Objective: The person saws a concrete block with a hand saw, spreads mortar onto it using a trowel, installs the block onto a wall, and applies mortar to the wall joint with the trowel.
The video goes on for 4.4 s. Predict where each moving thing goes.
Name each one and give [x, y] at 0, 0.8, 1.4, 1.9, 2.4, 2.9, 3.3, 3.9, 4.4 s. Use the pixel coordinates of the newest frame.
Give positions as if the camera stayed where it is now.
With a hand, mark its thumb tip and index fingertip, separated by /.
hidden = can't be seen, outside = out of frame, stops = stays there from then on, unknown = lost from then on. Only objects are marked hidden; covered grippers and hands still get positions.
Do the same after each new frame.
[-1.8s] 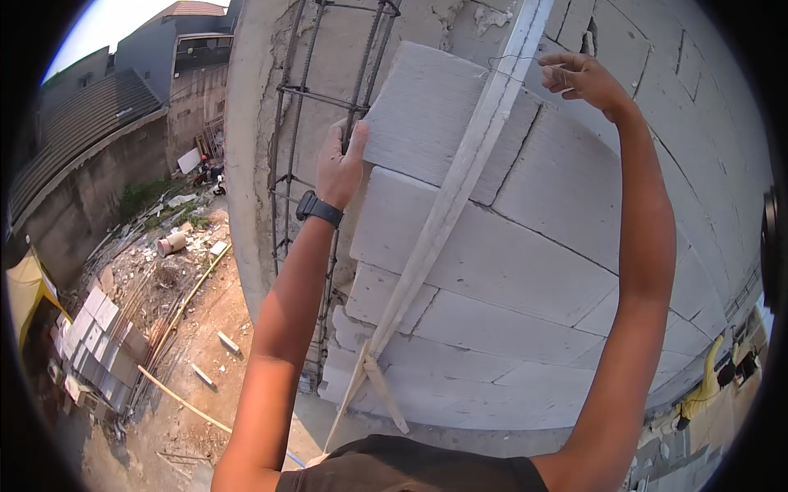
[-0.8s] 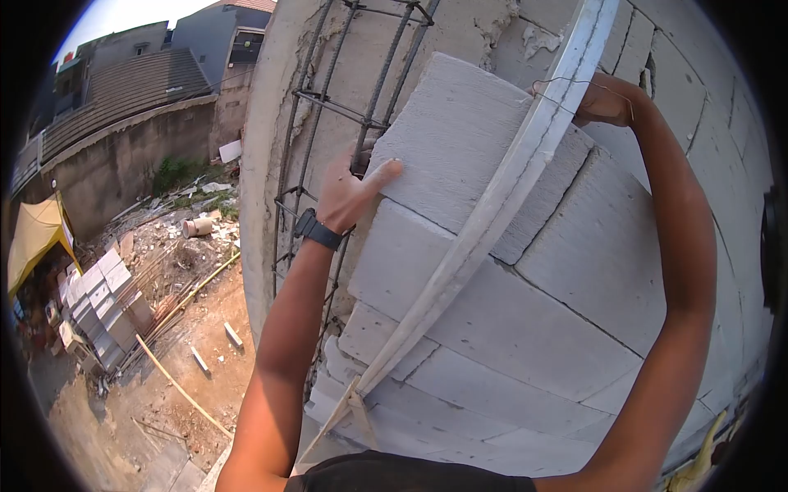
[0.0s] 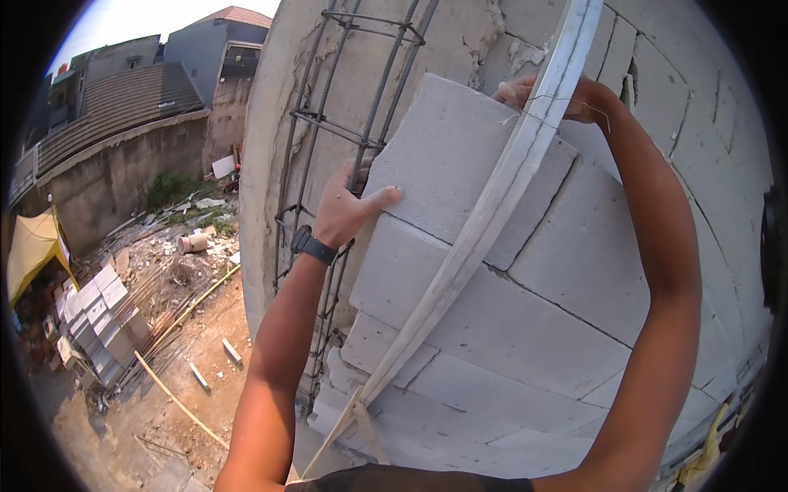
cut white concrete block: [465, 166] [469, 137] [499, 84] [634, 75] [735, 183] outside outside hidden hidden
left hand: [399, 193]/[379, 165] [386, 180]/[373, 168] [384, 179]/[370, 170] [382, 177]/[369, 168] [373, 167]/[374, 175] [388, 328]/[370, 284] outside unknown
right hand: [506, 104]/[504, 99] [492, 81]/[497, 79] [551, 35]/[540, 35] [672, 53]/[662, 47] unknown

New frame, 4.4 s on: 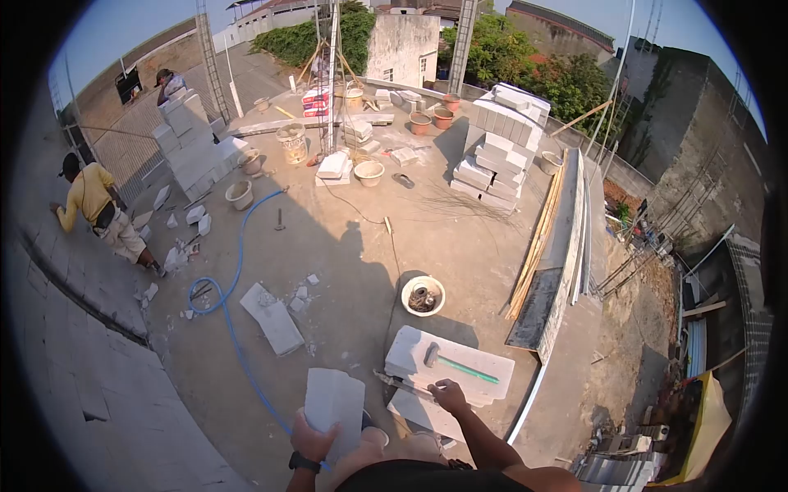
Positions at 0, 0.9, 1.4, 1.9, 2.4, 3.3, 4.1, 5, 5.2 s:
cut white concrete block: [334, 408] [290, 268] [324, 207] [373, 156] [424, 141] [401, 154] [380, 280] [388, 253] [401, 220]
long machete: [406, 387] [406, 387] [406, 387] [406, 387] [406, 387] [406, 387] [406, 387] [404, 378] [462, 323]
left hand: [337, 427]/[306, 410] [292, 281]/[273, 270] [322, 215]/[309, 209] [369, 160]/[364, 152] [418, 141]/[417, 133] [395, 152]/[405, 148] [365, 260]/[383, 259] [369, 241]/[392, 236] [384, 212]/[405, 208]
right hand: [428, 386]/[436, 384] [389, 235]/[398, 234] [402, 196]/[411, 201] [434, 176]/[442, 183] [476, 171]/[480, 180] [377, 223]/[371, 229] [360, 361]/[355, 369] [363, 363]/[356, 371] [420, 305]/[418, 315]

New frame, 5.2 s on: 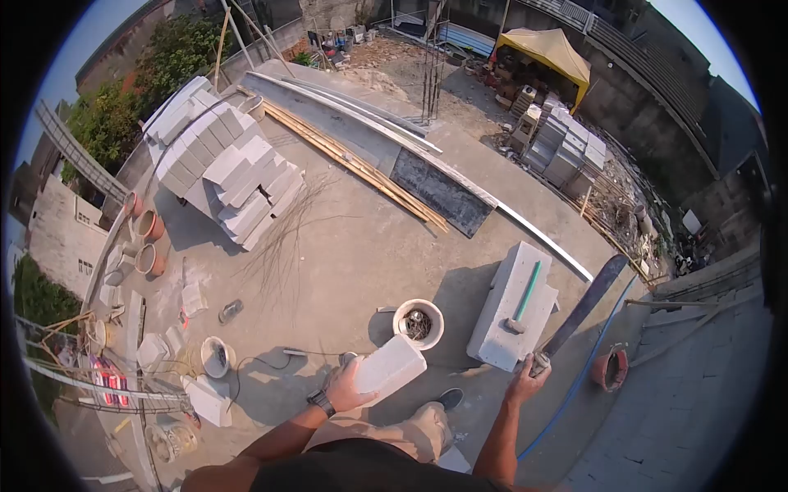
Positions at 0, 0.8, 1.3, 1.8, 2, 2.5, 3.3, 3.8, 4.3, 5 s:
cut white concrete block: [389, 369] [226, 293] [207, 200] [213, 160] [221, 163] stops
long machete: [579, 314] [309, 223] [256, 141] [244, 136] [247, 141] [244, 143] [242, 149] [242, 137] [246, 146] [248, 146]
left hand: [376, 393]/[364, 359] [228, 315]/[212, 301] [204, 218]/[195, 206] [214, 168]/[211, 155] [224, 170]/[220, 157] [229, 159]/[219, 154] stops
right hand: [531, 353]/[535, 354] [326, 261]/[332, 257] [254, 179]/[260, 171] [246, 167]/[249, 170] [250, 170]/[254, 173] [251, 163]/[258, 165] [249, 167]/[258, 169] [246, 156]/[255, 159] [252, 165]/[262, 166] [254, 164]/[263, 165]

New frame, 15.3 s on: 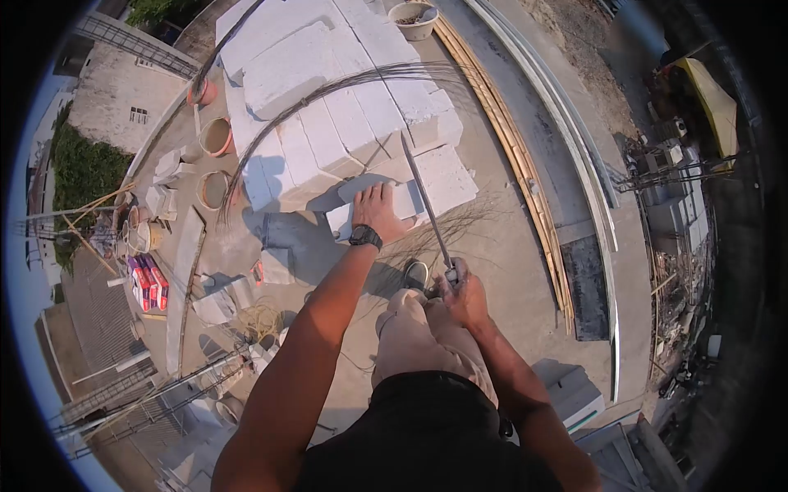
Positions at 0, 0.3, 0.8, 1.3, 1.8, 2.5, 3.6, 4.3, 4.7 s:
long machete: [428, 207] [438, 177] [429, 188] [421, 192] [423, 188] [457, 172] [428, 196] [457, 180] [451, 181]
right hand: [439, 276]/[449, 269] [445, 272]/[457, 258] [437, 274]/[449, 263] [431, 273]/[444, 266] [432, 270]/[443, 262] [439, 262]/[448, 260] [436, 260]/[444, 264] [444, 260]/[451, 263] [446, 267]/[452, 265]

